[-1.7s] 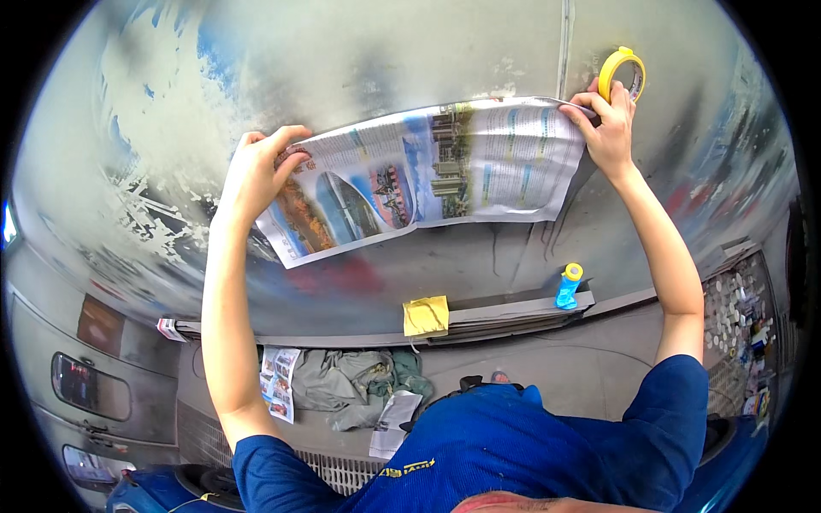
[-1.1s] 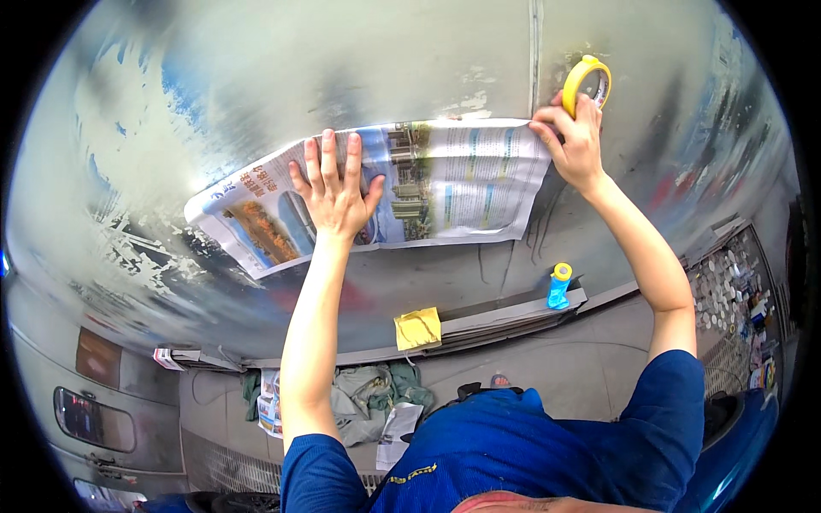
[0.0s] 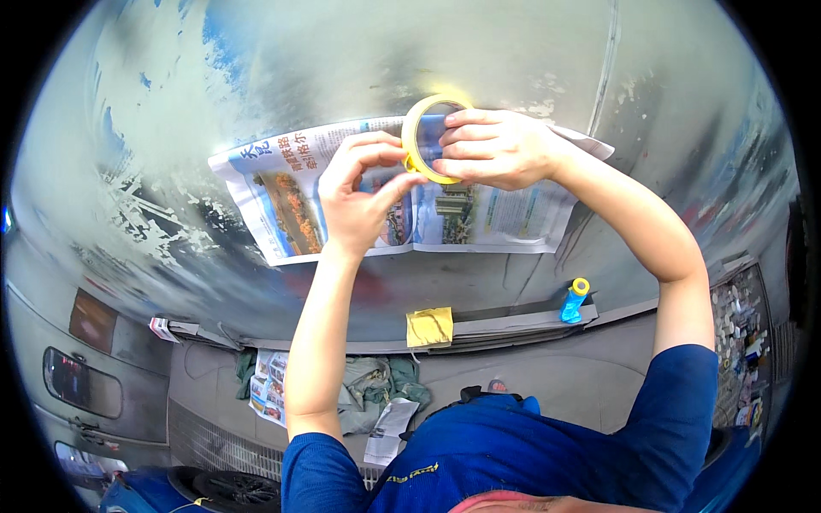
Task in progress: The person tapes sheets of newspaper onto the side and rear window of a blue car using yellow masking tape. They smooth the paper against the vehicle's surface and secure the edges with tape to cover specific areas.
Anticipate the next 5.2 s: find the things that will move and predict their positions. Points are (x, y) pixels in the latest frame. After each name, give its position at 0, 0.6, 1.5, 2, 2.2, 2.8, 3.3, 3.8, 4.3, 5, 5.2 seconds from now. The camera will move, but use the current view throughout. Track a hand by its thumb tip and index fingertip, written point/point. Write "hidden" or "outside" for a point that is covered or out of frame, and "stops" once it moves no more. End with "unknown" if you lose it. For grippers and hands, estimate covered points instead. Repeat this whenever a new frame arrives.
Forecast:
yellow masking tape roll: (436, 137) (457, 138) (485, 120) (560, 111) (560, 110) (666, 157) (655, 177) (500, 384) (557, 422) (560, 412) (546, 404)
newspaper sheet with colorful photos: (410, 205) (402, 194) (409, 190) (413, 185) (421, 189) (434, 190) (400, 190) stops
left hand: (421, 179)/(400, 146) (250, 153)/(249, 152) (270, 145)/(216, 138) (368, 144)/(302, 117) (457, 149)/(399, 106) (539, 174)/(510, 120) (593, 191)/(595, 139) (425, 408)/(416, 399) (400, 418)/(415, 432) (402, 432)/(406, 434) (402, 441)/(405, 445)
right hand: (467, 171)/(440, 166) (472, 184)/(490, 158) (467, 158)/(498, 152) (568, 132)/(560, 136) (568, 135)/(561, 134) (633, 160)/(641, 146) (637, 204)/(633, 206) (500, 394)/(497, 384) (554, 431)/(553, 417) (557, 420)/(555, 409) (531, 410)/(530, 404)

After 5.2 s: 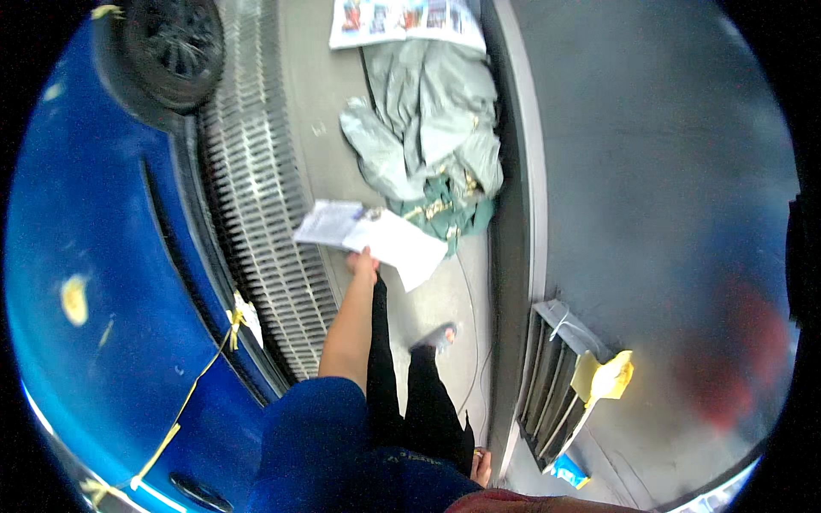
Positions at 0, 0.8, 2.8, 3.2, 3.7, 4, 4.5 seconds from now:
yellow masking tape roll: (482, 473) (562, 444) (633, 505) hidden hidden hidden (457, 510)
newspaper sheet with pale blue headline: (369, 237) (457, 410) outside (504, 503) (436, 498) (430, 490) (465, 498)
left hand: (368, 245)/(360, 246) (514, 406)/(511, 398) outside (349, 492)/(342, 476) (318, 473)/(297, 471) (306, 486)/(310, 466) outside/(395, 495)
right hand: (472, 456)/(476, 449) (498, 457)/(554, 435) (622, 510)/(627, 502) (584, 493)/(582, 484) (487, 500)/(489, 497) (425, 511)/(431, 505) outside/(446, 508)

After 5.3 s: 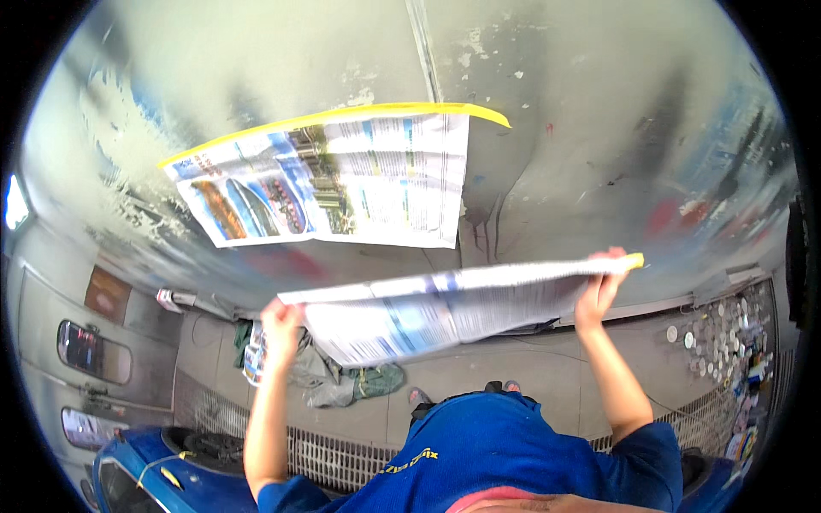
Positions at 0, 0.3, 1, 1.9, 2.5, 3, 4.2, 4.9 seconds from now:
yellow masking tape roll: (629, 262) (639, 172) (666, 182) (522, 56) (533, 70) (529, 46) (658, 109) (680, 109)
newspaper sheet with pale blue headline: (436, 312) (401, 143) (397, 127) (384, 135) (372, 137) (375, 132) (404, 130) (405, 122)
left hand: (302, 308)/(301, 303) (238, 129)/(198, 113) (446, 96)/(423, 39) (485, 96)/(474, 54) (208, 92)/(212, 92) (192, 83)/(185, 96) (507, 94)/(432, 27) (603, 150)/(597, 73)
right hand: (602, 266)/(606, 251) (608, 141)/(601, 140) (558, 166)/(572, 164) (520, 114)/(513, 85) (534, 114)/(550, 98) (552, 84)/(533, 73) (641, 137)/(653, 117) (639, 111)/(644, 106)

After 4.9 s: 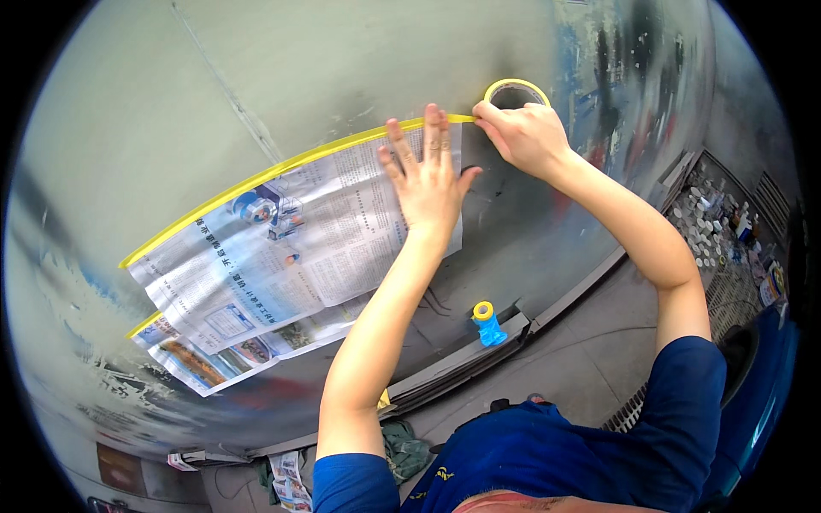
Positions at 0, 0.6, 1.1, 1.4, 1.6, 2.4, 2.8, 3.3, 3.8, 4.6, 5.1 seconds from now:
yellow masking tape roll: (516, 96) (537, 113) (494, 139) (518, 342) (565, 253) (627, 134) (614, 123) (625, 145) (436, 314) (394, 347) (394, 341)
newspaper sheet with pale blue headline: (308, 237) (312, 235) (302, 241) (369, 345) (485, 356) (475, 229) (467, 216) (465, 220) (457, 214) stops
left hand: (474, 172)/(435, 114) (478, 207)/(464, 149) (374, 251)/(363, 229) (333, 346)/(313, 347) (366, 349)/(366, 339) (318, 241)/(307, 237) (316, 226)/(311, 229) (346, 245)/(320, 251) (425, 339)/(398, 287) (324, 230)/(318, 223) (338, 244)/(326, 232)
right hand: (483, 123)/(485, 116) (466, 125)/(492, 94) (470, 206)/(481, 205) (560, 408)/(558, 402) (602, 309)/(610, 305) (601, 138)/(614, 150) (584, 124)/(596, 136) (583, 118)/(606, 119) (452, 347)/(452, 324) (400, 367)/(399, 326) (384, 329)/(382, 318)

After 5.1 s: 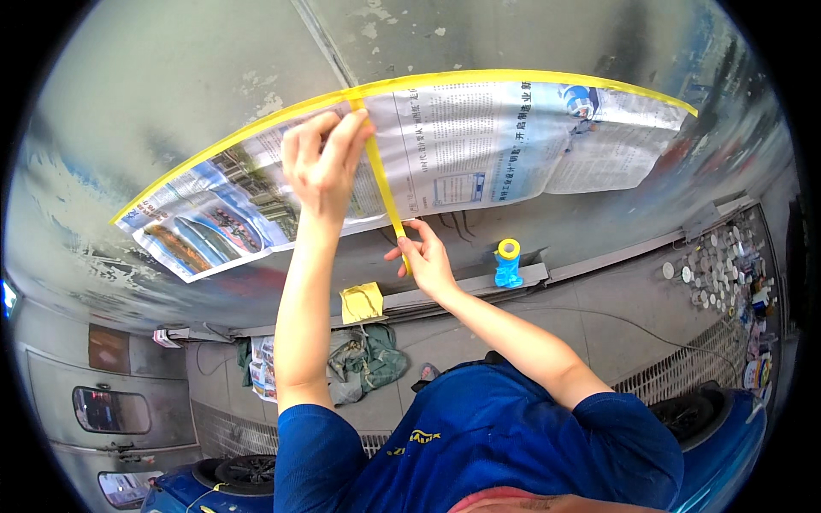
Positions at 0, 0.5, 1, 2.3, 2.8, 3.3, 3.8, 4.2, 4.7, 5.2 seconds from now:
yellow masking tape roll: (407, 256) (406, 262) (408, 263) (449, 271) (455, 111) (477, 105) (369, 202) (298, 277) (204, 430) (277, 509)
newspaper sheet with colorful photos: (244, 195) (244, 195) (244, 195) (268, 180) (231, 201) (302, 335) (355, 391) (321, 458) outside outside
newspaper sheet with pale blue headline: (529, 139) (529, 139) (529, 139) (529, 139) (537, 143) (481, 206) (287, 390) (238, 434) (213, 456) outside
left hand: (370, 132)/(359, 114) (394, 196)/(380, 166) (406, 210)/(393, 170) (114, 219)/(111, 215) (140, 263)/(136, 267) (288, 459)/(284, 467) (299, 489)/(297, 495) outside outside unknown
right hand: (399, 239)/(399, 226) (401, 246)/(401, 232) (397, 289)/(397, 286) (438, 275)/(451, 251) (385, 134)/(373, 94) (432, 105)/(428, 79) (428, 145)/(418, 128) (300, 292)/(277, 294) (234, 449)/(225, 450) (291, 511)/(288, 510)

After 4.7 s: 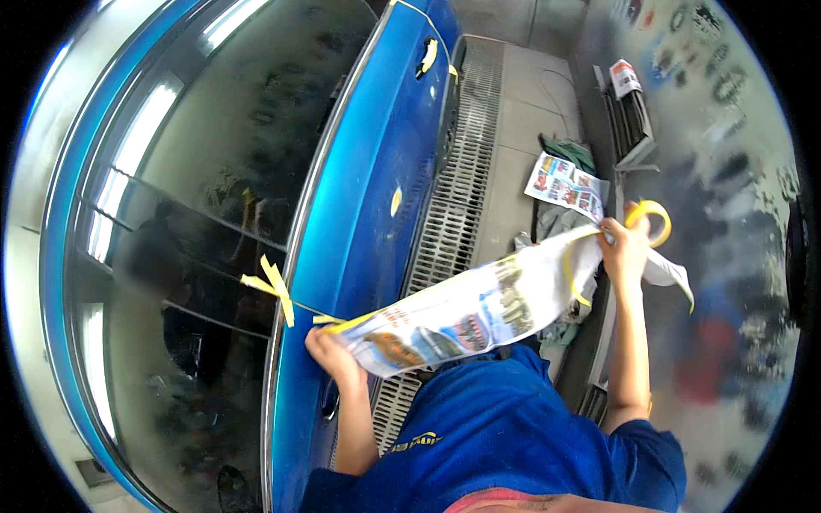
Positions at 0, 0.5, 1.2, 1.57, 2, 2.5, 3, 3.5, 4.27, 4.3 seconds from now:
yellow masking tape roll: (649, 223) (447, 191) (338, 324) hidden hidden hidden hidden hidden hidden hidden
newspaper sheet with colorful photos: (468, 314) (308, 313) outside outside (312, 34) (328, 34) (336, 32) stops
newspaper sheet with pale blue headline: (648, 265) (440, 216) (298, 248) (304, 167) (292, 155) (303, 142) (311, 138) (304, 134) (311, 136) (315, 137)
left hand: (316, 332)/(318, 324) (115, 374)/(117, 376) unknown
right hand: (603, 238)/(607, 223) (448, 220)/(449, 216) (389, 359)/(343, 351) (288, 327)/(270, 335) (249, 316)/(245, 335) (258, 303)/(252, 335) (269, 287)/(264, 324) (272, 275)/(267, 316) (310, 275)/(293, 311) (314, 274)/(293, 309)

